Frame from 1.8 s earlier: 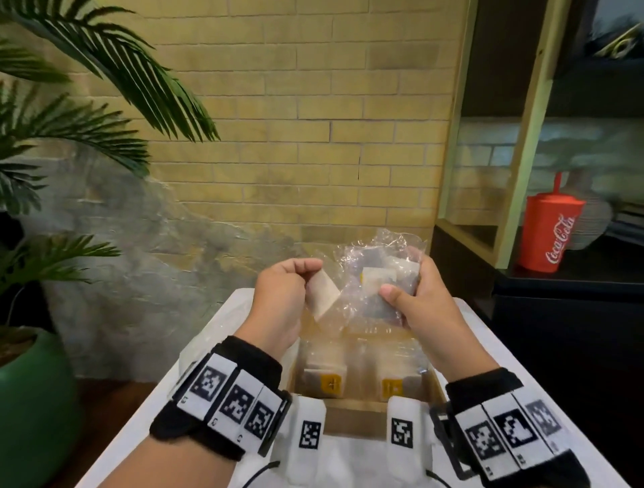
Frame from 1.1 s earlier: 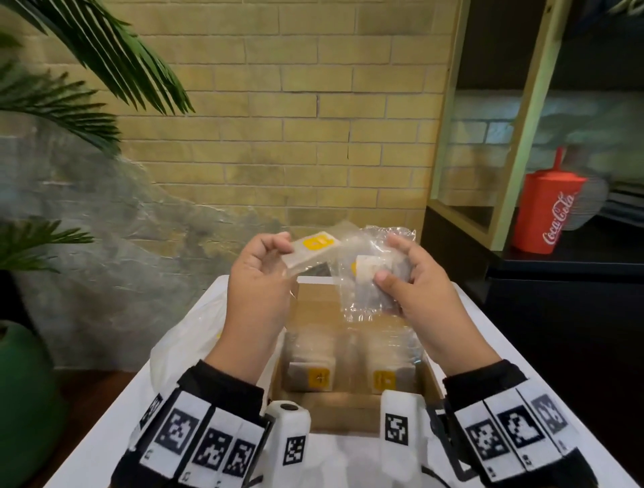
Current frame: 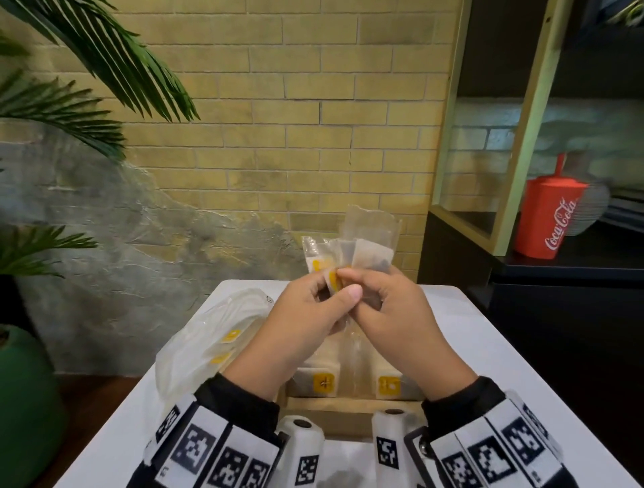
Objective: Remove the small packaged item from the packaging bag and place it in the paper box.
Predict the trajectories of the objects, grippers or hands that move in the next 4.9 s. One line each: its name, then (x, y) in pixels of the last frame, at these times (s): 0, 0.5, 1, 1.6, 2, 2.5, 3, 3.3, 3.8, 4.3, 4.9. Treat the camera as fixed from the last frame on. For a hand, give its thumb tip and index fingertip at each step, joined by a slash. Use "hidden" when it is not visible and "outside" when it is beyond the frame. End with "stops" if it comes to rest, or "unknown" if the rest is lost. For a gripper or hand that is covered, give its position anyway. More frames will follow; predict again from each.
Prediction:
bunch of wrapped tea bags: (350, 258) (352, 280) (378, 289) (354, 276) (351, 296) (330, 287) (342, 280) (340, 270) (356, 272) (357, 274) (364, 284)
left hand: (362, 286)/(363, 293) (298, 282)/(295, 249) (381, 345)/(356, 346) (320, 272)/(311, 297) (345, 276)/(339, 314) (327, 283)/(317, 301) (340, 286)/(353, 292) (322, 267)/(334, 272) (345, 276)/(353, 285) (348, 289)/(329, 300) (355, 295)/(366, 302)
right hand: (346, 293)/(329, 266) (379, 285)/(370, 282) (377, 298)/(377, 295) (374, 281)/(392, 226) (372, 301)/(357, 290) (395, 268)/(399, 272) (342, 287)/(358, 298) (354, 290)/(375, 265) (377, 274)/(374, 275) (370, 278)/(374, 262) (373, 287)/(365, 276)

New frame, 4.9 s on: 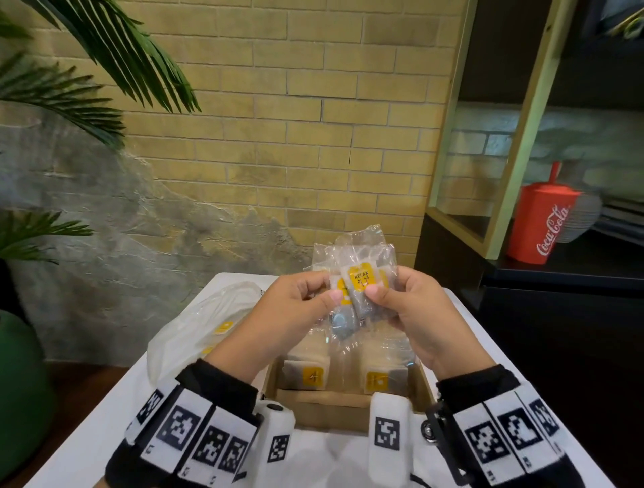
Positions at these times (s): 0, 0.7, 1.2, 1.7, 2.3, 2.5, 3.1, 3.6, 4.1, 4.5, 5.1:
bunch of wrapped tea bags: (356, 280) (392, 260) (384, 262) (369, 266) (306, 260) (303, 257) (314, 263) (313, 260) stops
wrapped tea bag with yellow tag: hidden (321, 341) (316, 371) (312, 373) (312, 373) (312, 373) (312, 373) (300, 371) (300, 366) (310, 366) (311, 363)
wrapped tea bag with yellow tag: hidden hidden hidden hidden (382, 298) (382, 384) stops
left hand: (347, 290)/(357, 298) (317, 354)/(306, 342) (305, 343)/(318, 346) (368, 291)/(361, 262) (304, 264)/(306, 244) (300, 262)/(302, 241) (312, 268)/(318, 244) (312, 267)/(317, 244) (310, 264)/(316, 240) (308, 264)/(314, 238) (309, 268)/(314, 244)
right hand: (364, 284)/(357, 272) (401, 264)/(398, 249) (395, 267)/(391, 247) (381, 270)/(374, 253) (386, 304)/(375, 306) (394, 368)/(379, 373) (351, 350)/(338, 339) (314, 363)/(304, 332) (321, 364)/(313, 347) (317, 339)/(315, 351) (324, 329)/(322, 342)

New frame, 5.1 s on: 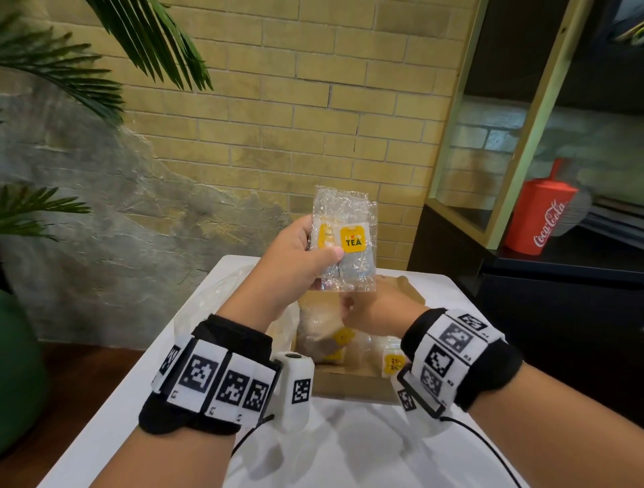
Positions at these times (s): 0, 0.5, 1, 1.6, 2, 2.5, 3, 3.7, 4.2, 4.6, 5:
bunch of wrapped tea bags: (344, 239) (337, 234) (335, 232) (333, 232) (333, 233) (337, 236) (340, 244) (356, 274) (341, 353) (346, 332) (337, 351)
wrapped tea bag with yellow tag: (335, 338) (342, 345) (338, 343) (338, 339) (325, 338) (337, 357) (330, 354) (330, 354) hidden hidden hidden
wrapped tea bag with yellow tag: hidden hidden hidden hidden hidden hidden hidden (396, 282) (383, 360) (406, 333) (392, 362)
left hand: (343, 248)/(350, 225) (336, 240)/(340, 219) (333, 238)/(338, 218) (331, 238)/(336, 218) (331, 238)/(336, 218) (336, 241)/(340, 222) (341, 252)/(341, 231) (348, 286)/(363, 265) (329, 354)/(342, 344) (334, 329)/(341, 326) (328, 337)/(342, 336)
right hand: (346, 308)/(344, 319) (349, 331)/(346, 330) (341, 316)/(323, 314) (353, 320)/(333, 316) (346, 314)/(345, 324) (346, 338)/(350, 340) (363, 246)/(345, 264) (385, 294)/(393, 290) (379, 363)/(378, 357) (403, 317)/(395, 317) (410, 353)/(400, 357)

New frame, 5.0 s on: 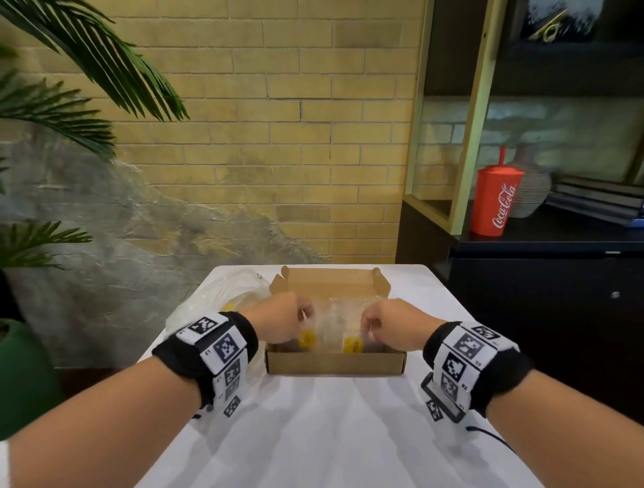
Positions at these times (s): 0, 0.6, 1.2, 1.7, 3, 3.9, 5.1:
wrapped tea bag with yellow tag: (355, 340) (360, 318) (362, 315) (364, 318) (362, 333) (365, 340) (365, 340)
translucent plastic bag: (219, 300) (219, 300) (219, 300) (219, 300) (219, 300) (233, 339) (242, 328)
left hand: (298, 323)/(312, 322) (297, 340)/(306, 325) (288, 333)/(304, 332) (287, 329)/(298, 333) (308, 338)/(299, 347) (265, 278)/(268, 287) (232, 293)/(230, 302)
right hand: (371, 330)/(364, 335) (390, 303)/(380, 309) (391, 306)/(380, 308) (392, 306)/(382, 311) (348, 345)/(378, 361) (352, 316)/(362, 330) (338, 297)/(337, 307)

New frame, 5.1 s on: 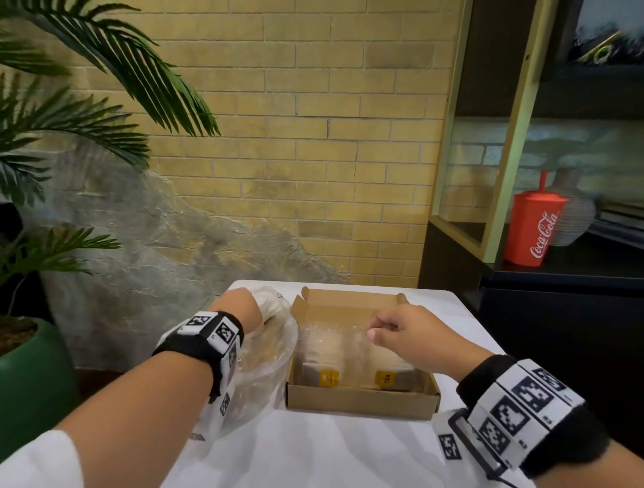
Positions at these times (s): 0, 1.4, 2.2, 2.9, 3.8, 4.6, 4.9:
bunch of wrapped tea bags: hidden (365, 312) (373, 299) (382, 292) (334, 285) (359, 319) (336, 308)
wrapped tea bag with yellow tag: hidden hidden hidden hidden hidden (370, 342) (391, 338)
left hand: (251, 313)/(249, 322) (356, 271)/(362, 295) (342, 293)/(336, 288) (367, 297)/(376, 302) (329, 281)/(320, 296) (359, 328)/(357, 331) (332, 314)/(342, 300)
right hand: (364, 328)/(362, 339) (378, 324)/(381, 331) (399, 290)/(391, 284) (400, 282)/(398, 272) (410, 361)/(401, 355) (369, 321)/(348, 267) (404, 318)/(403, 319)

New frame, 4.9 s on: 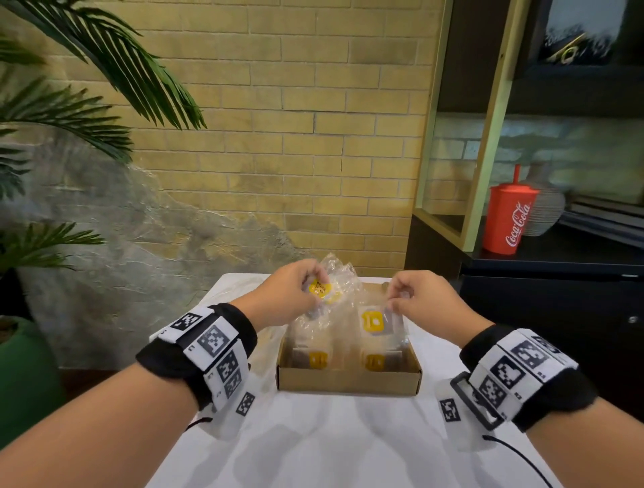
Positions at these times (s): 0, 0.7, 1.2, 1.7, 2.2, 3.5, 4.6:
bunch of wrapped tea bags: (324, 293) (324, 357) (324, 359) (320, 360) (319, 359) stops
wrapped tea bag with yellow tag: (375, 320) (380, 317) (376, 342) (376, 360) stops
left hand: (320, 299)/(329, 286) (305, 347)/(314, 350) (318, 350)/(316, 355) (312, 352)/(311, 357) (305, 340)/(316, 339) (261, 293)/(251, 288) (240, 315)/(247, 319)
right hand: (388, 302)/(387, 302) (405, 312)/(393, 308) (396, 327)/(381, 333) (388, 349)/(382, 353) (397, 341)/(381, 336) (361, 305)/(347, 308) (348, 319)/(332, 320)

